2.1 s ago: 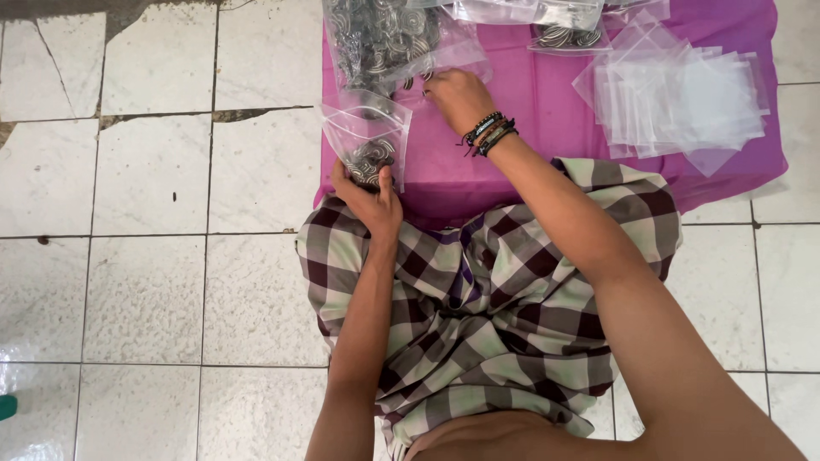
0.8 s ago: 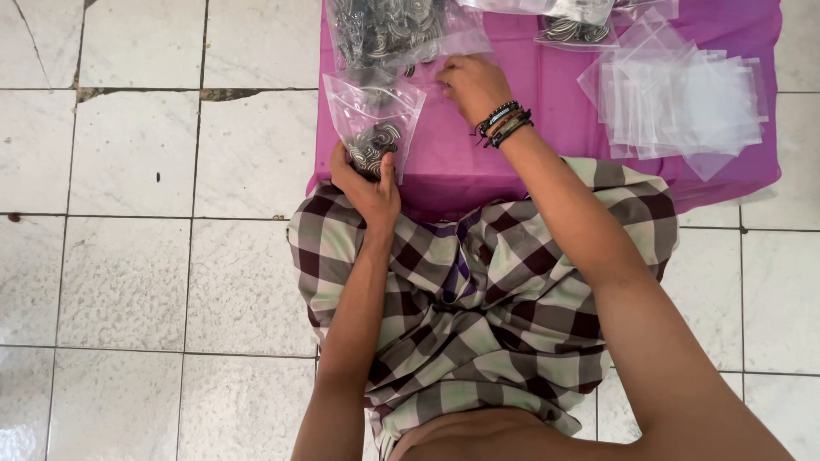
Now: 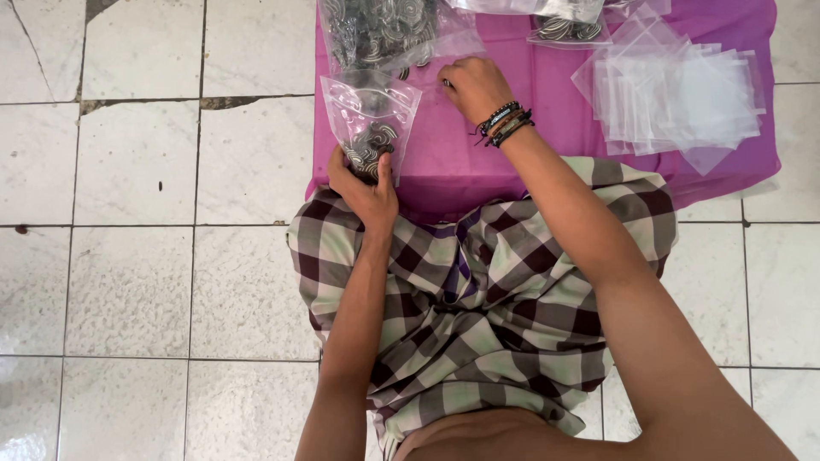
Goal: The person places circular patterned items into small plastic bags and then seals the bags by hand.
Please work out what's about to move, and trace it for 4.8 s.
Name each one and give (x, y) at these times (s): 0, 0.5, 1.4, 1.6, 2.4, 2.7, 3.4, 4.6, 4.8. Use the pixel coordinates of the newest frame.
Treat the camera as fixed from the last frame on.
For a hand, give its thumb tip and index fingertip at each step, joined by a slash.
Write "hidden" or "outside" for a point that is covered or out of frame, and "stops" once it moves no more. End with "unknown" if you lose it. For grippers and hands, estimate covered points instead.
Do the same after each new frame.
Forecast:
small clear zip bag of patterned pieces: (370, 132) (370, 132) (376, 133) (379, 133) (402, 137) (354, 151) (367, 142) (361, 155) (359, 155)
left hand: (384, 154)/(342, 144) (385, 153)/(341, 144) (389, 155)/(346, 144) (392, 154)/(347, 143) (411, 165)/(367, 142) (372, 175)/(329, 154) (403, 157)/(343, 147) (400, 159)/(346, 156) (400, 159)/(342, 160)
right hand: (443, 85)/(441, 82) (438, 98)/(445, 91) (445, 82)/(451, 89) (439, 83)/(440, 88) (422, 102)/(413, 81) (435, 52)/(434, 57) (431, 78)/(389, 51) (397, 79)/(409, 81) (408, 69)/(412, 80)

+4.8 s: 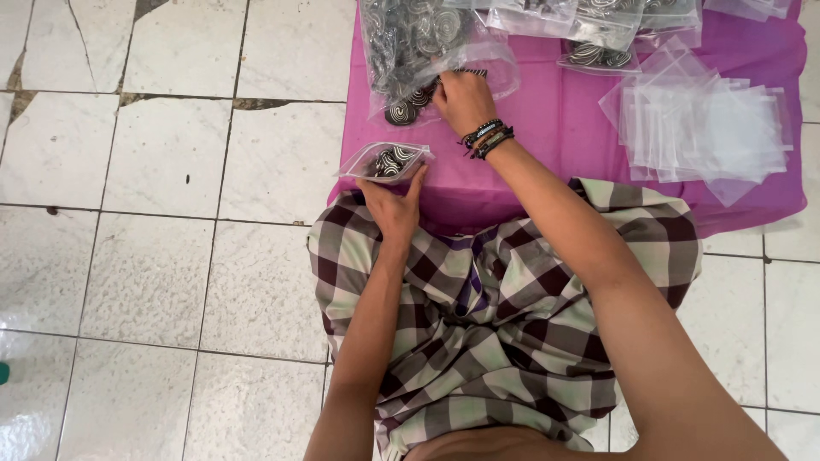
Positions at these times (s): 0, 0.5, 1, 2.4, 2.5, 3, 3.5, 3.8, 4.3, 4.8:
small clear zip bag of patterned pieces: (387, 163) (387, 159) (386, 158) (366, 157) (366, 157) (369, 154) (370, 152) stops
small striped curved piece: hidden hidden hidden hidden hidden hidden hidden (455, 147) (454, 140) (460, 95)
left hand: (425, 169)/(370, 166) (424, 168)/(369, 160) (424, 168)/(367, 157) (411, 161)/(351, 162) (409, 160)/(349, 160) (411, 161)/(353, 162) (412, 161)/(355, 160) stops
right hand: (440, 84)/(442, 94) (425, 109)/(438, 46) (431, 109)/(431, 48) (438, 127)/(437, 126) (443, 95)/(448, 99) (449, 109)/(446, 100) (466, 101)/(443, 95) (456, 93)/(446, 87) (448, 150)/(454, 140) (464, 94)/(455, 85)

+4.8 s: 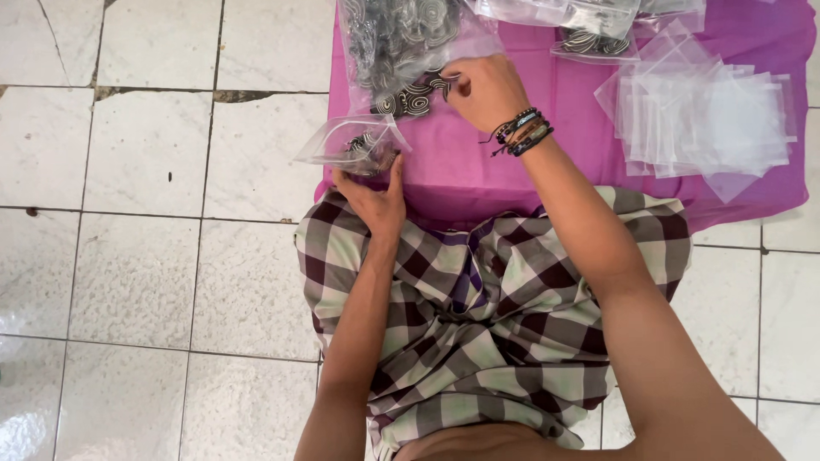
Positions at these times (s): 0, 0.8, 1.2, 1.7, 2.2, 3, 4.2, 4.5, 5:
small clear zip bag of patterned pieces: (357, 147) (362, 145) (381, 143) (364, 140) (353, 147) (386, 150) (355, 152) stops
right hand: (450, 86)/(440, 77) (436, 90)/(418, 81) (424, 82)/(419, 50) (439, 68)/(445, 82) (422, 111)/(414, 105) (434, 108)/(435, 86) (433, 112)/(404, 96) (423, 110)/(416, 94) (429, 95)/(423, 88)

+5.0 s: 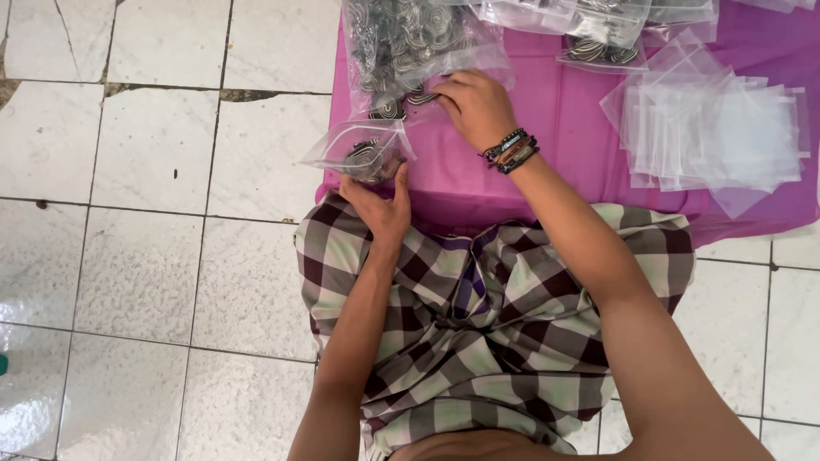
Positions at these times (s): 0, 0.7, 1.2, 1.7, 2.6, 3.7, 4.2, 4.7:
small clear zip bag of patterned pieces: (361, 152) (399, 158) (342, 152) (335, 165) (344, 156) (347, 151) (409, 150) (376, 142)
black-and-white swirl-patterned piece: (422, 96) (421, 131) hidden hidden hidden hidden hidden hidden
black-and-white swirl-patterned piece: hidden hidden hidden hidden hidden (460, 76) (424, 125) (365, 133)
left hand: (405, 167)/(351, 163) (421, 175)/(372, 161) (388, 164)/(325, 168) (387, 164)/(327, 189) (388, 166)/(338, 168) (390, 167)/(341, 164) (419, 175)/(373, 156) (407, 169)/(352, 154)
right hand: (435, 98)/(429, 91) (425, 131)/(426, 117) (421, 95)/(421, 102) (400, 116)/(398, 111) (465, 63)/(459, 59) (457, 76)/(459, 76) (441, 124)/(440, 122) (451, 105)/(454, 106)

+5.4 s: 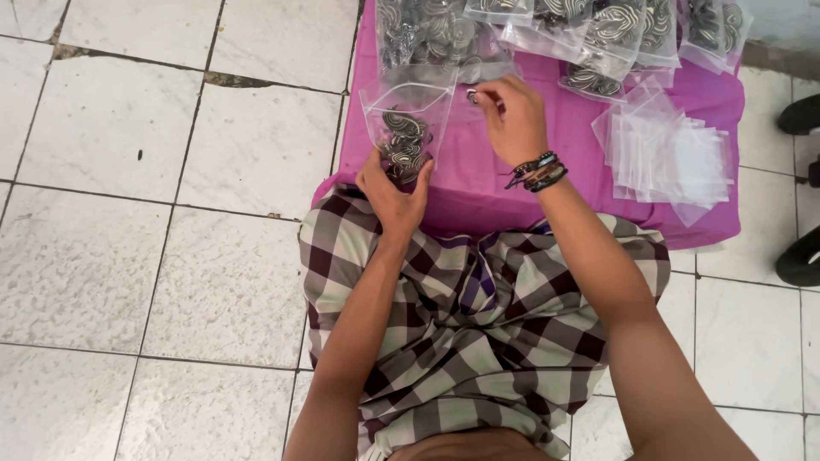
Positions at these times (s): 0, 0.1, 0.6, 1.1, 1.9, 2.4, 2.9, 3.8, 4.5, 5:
small clear zip bag of patterned pieces: (407, 131) (411, 132) (408, 132) (410, 132) (432, 141) (416, 134) (410, 134) (427, 143) (457, 173) (482, 215)
small round swirl-patterned piece: (474, 96) (475, 80) hidden hidden hidden hidden hidden hidden hidden hidden
black-and-white swirl-patterned piece: hidden hidden hidden hidden hidden hidden (472, 83) (433, 120) hidden hidden
left hand: (432, 164)/(379, 146) (433, 165)/(382, 145) (431, 164)/(378, 145) (432, 166)/(378, 148) (444, 172)/(397, 149) (437, 169)/(382, 145) (433, 168)/(378, 143) (443, 178)/(392, 148) (463, 205)/(430, 165) (498, 180)/(501, 169)
right hand: (475, 90)/(473, 93) (483, 74)/(480, 73) (482, 61)/(473, 58) (482, 90)/(492, 91) (490, 75)/(483, 72) (468, 100)/(472, 103) (462, 88)/(476, 74) (456, 101)/(456, 86) (478, 165)/(469, 158) (498, 187)/(505, 192)

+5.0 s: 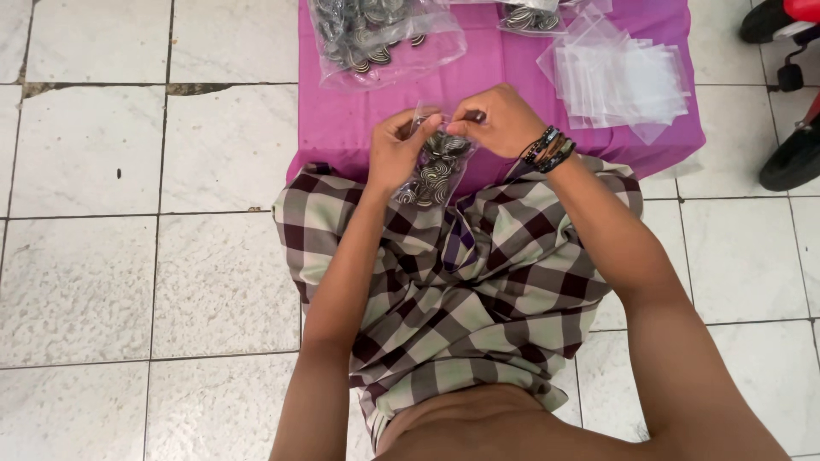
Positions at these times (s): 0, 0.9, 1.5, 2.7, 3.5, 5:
small clear zip bag of patterned pieces: (433, 160) (438, 141) (435, 150) (434, 156) (425, 154) (432, 159)
left hand: (437, 120)/(441, 110) (427, 99)/(425, 100) (434, 110)/(434, 109) (447, 118)/(447, 117) (446, 114)/(446, 114) (451, 119)/(448, 124)
right hand: (442, 130)/(452, 134) (454, 103)/(465, 83) (436, 116)/(450, 96) (469, 166)/(482, 145) (453, 138)/(461, 126) (463, 149)/(461, 144)

